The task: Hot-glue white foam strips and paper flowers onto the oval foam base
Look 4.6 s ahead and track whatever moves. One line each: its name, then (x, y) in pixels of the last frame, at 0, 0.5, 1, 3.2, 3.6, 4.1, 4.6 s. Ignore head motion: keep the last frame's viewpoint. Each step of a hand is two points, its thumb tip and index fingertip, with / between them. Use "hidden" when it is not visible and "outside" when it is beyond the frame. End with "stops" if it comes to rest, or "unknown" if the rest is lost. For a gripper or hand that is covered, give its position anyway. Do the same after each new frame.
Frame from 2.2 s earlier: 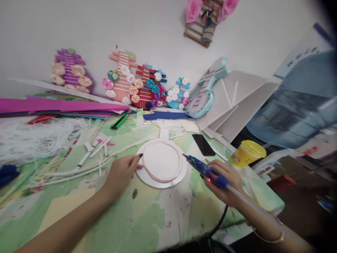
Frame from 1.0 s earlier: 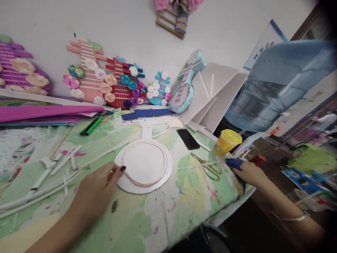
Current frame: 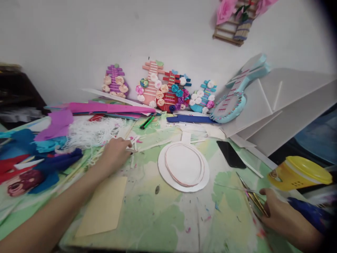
gold-handled scissors: (252, 196) (247, 205) (244, 218) (251, 209) (232, 178) (211, 162) (208, 161)
thin white foam strip: hidden (161, 143) (181, 144) (183, 147) (184, 145) (176, 149) (176, 149)
left hand: (130, 150)/(130, 148) (156, 142)/(156, 147) (172, 147)/(171, 151) (173, 148)/(181, 149) (174, 147)/(185, 151) (142, 142)/(147, 140) (128, 153)/(127, 153)
right hand: (262, 212)/(258, 198) (263, 225)/(251, 195) (265, 242)/(246, 206) (256, 224)/(249, 202) (227, 180)/(225, 173) (210, 166)/(209, 162) (207, 164)/(205, 161)

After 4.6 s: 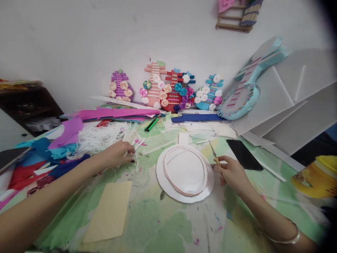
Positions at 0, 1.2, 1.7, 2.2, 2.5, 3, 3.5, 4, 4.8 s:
curved white foam strip: (134, 155) (185, 161) (184, 161) (185, 160) stops
straight white foam strip: hidden hidden hidden hidden hidden hidden (140, 157) (171, 163) (188, 175)
left hand: (132, 157)/(132, 156) (184, 156)/(185, 151) (174, 161)/(183, 158) (175, 161)/(186, 156) (175, 161)/(189, 157) (169, 144)/(178, 140) (139, 159)/(133, 161) (164, 163)/(162, 166) (180, 170)/(182, 172)

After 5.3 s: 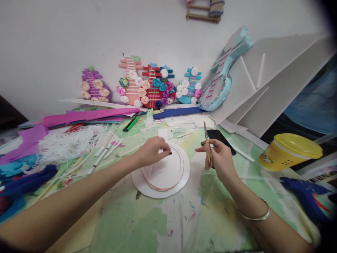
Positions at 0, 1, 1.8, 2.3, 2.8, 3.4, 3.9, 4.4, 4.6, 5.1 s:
gold-handled scissors: (209, 146) (207, 149) (206, 149) (205, 150) (201, 152) stops
straight white foam strip: (165, 153) (166, 160) stops
short white foam strip: hidden hidden hidden hidden (110, 147) (135, 151) (148, 155) (150, 154) (152, 153) (153, 154)
left hand: (170, 151)/(170, 154) (156, 163)/(156, 166) (161, 161)/(171, 155) (162, 163)/(171, 156) (110, 145)/(111, 145) (135, 151)/(136, 149) (147, 155)/(150, 156) (149, 153)/(152, 154) (148, 154)/(156, 152) (151, 154)/(157, 158)
right hand: (202, 143)/(205, 146) (203, 143)/(202, 149) (203, 145)/(202, 150) (202, 145)/(201, 150) (197, 147)/(199, 153) stops

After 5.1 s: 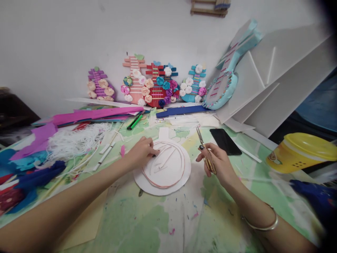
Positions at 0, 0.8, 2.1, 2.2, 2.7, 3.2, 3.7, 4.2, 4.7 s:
short white foam strip: (156, 153) (157, 143) (166, 148) (166, 148) (163, 148) (163, 154) (163, 153) (162, 153) (156, 158)
left hand: (154, 153)/(160, 156) (158, 144)/(159, 142) (163, 150)/(167, 151) (163, 150)/(167, 151) (161, 149)/(166, 149) (163, 153)/(168, 154) (160, 151)/(167, 153) (161, 151)/(169, 152) (142, 141)/(149, 140)

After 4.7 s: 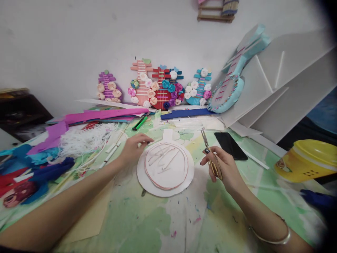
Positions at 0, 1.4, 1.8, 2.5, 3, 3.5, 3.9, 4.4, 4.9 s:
straight white foam strip: (171, 162) (176, 153) (174, 157) (174, 157) (173, 147) (175, 154) (175, 162) stops
left hand: (146, 141)/(153, 141) (178, 157)/(176, 159) (176, 157)/(177, 158) (174, 159)/(176, 161) (174, 149)/(176, 150) (175, 153)/(178, 156) (178, 161)/(177, 160) (177, 161)/(178, 162) (177, 162)/(179, 159)
right hand: (206, 149)/(206, 155) (206, 148)/(206, 155) (207, 148)/(207, 155) (206, 148)/(207, 155) (207, 148)/(206, 155) (200, 154)/(201, 157) stops

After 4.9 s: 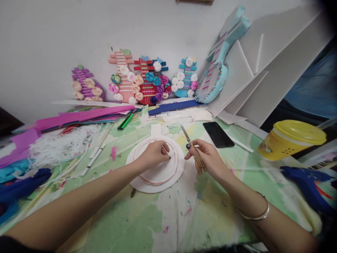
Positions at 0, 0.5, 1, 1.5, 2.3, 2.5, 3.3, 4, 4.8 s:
left hand: (167, 158)/(168, 154) (168, 158)/(169, 152) (165, 155)/(169, 150) (164, 153)/(167, 159) (162, 146)/(160, 148) (164, 154)/(157, 156) (157, 154)/(157, 156) (163, 163)/(164, 165) (161, 172)/(171, 173)

